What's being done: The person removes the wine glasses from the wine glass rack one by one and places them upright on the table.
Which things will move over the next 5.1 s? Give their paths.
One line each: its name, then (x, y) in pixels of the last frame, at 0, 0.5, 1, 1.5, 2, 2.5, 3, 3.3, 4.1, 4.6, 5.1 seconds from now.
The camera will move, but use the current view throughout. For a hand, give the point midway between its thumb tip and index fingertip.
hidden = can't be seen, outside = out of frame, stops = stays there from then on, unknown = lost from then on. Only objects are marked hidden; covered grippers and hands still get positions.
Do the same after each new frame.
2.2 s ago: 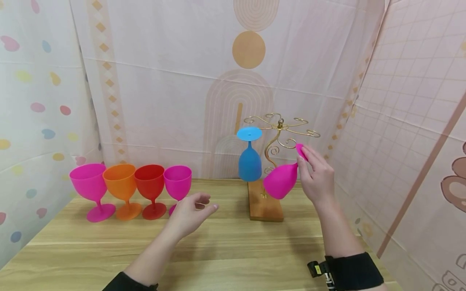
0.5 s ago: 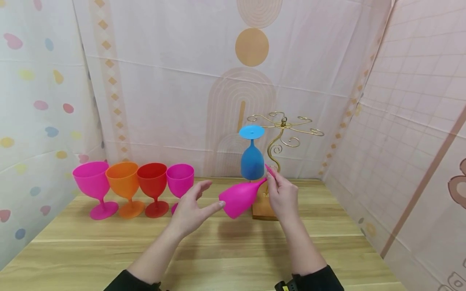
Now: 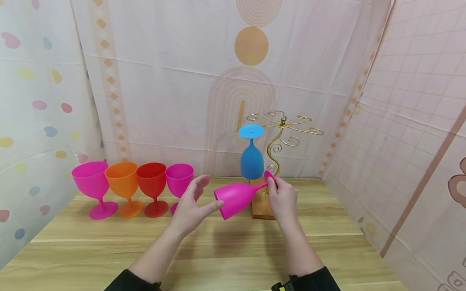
magenta plastic wine glass: (238, 198) (237, 194) (232, 192) (226, 191) (224, 192) (223, 191) (221, 185) (221, 183) (215, 183) (212, 184) (212, 187)
left hand: (204, 188) (207, 190) (207, 189) (207, 189) (205, 190) (205, 188) (207, 181) (208, 177) (204, 171) (201, 173) (197, 174)
right hand: (257, 179) (256, 186) (248, 190) (241, 192) (238, 196) (241, 195) (249, 199) (249, 200) (246, 201) stops

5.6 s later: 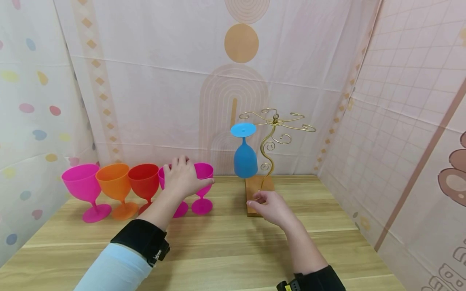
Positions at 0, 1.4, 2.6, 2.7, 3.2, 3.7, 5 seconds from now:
left hand: (192, 172) (208, 142) (231, 140) (232, 139) (233, 137) (235, 137) (233, 127)

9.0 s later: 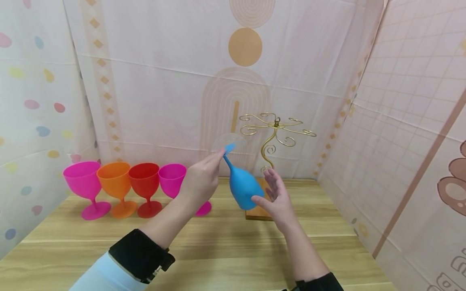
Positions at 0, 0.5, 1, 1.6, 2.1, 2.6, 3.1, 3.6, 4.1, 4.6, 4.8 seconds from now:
blue plastic wine glass: (245, 185) (241, 190) (238, 191) (237, 194) (237, 200) (236, 195) (237, 190) (240, 190) (243, 190) (247, 189) (249, 187)
left hand: (212, 156) (201, 160) (194, 165) (194, 172) (194, 179) (192, 183) (193, 184) (196, 188) (199, 194) (202, 191) (203, 190)
right hand: (250, 181) (247, 183) (246, 183) (247, 183) (244, 184) (242, 186) (240, 186) (242, 185) (243, 185) (247, 183) (249, 181)

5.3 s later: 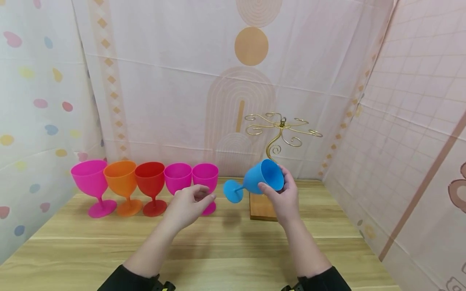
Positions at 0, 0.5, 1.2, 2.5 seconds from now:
blue plastic wine glass: (260, 179) (253, 176) (244, 174) (233, 183)
left hand: (203, 193) (194, 199) (190, 205) (189, 205)
right hand: (257, 173) (246, 168) (233, 165) (224, 171)

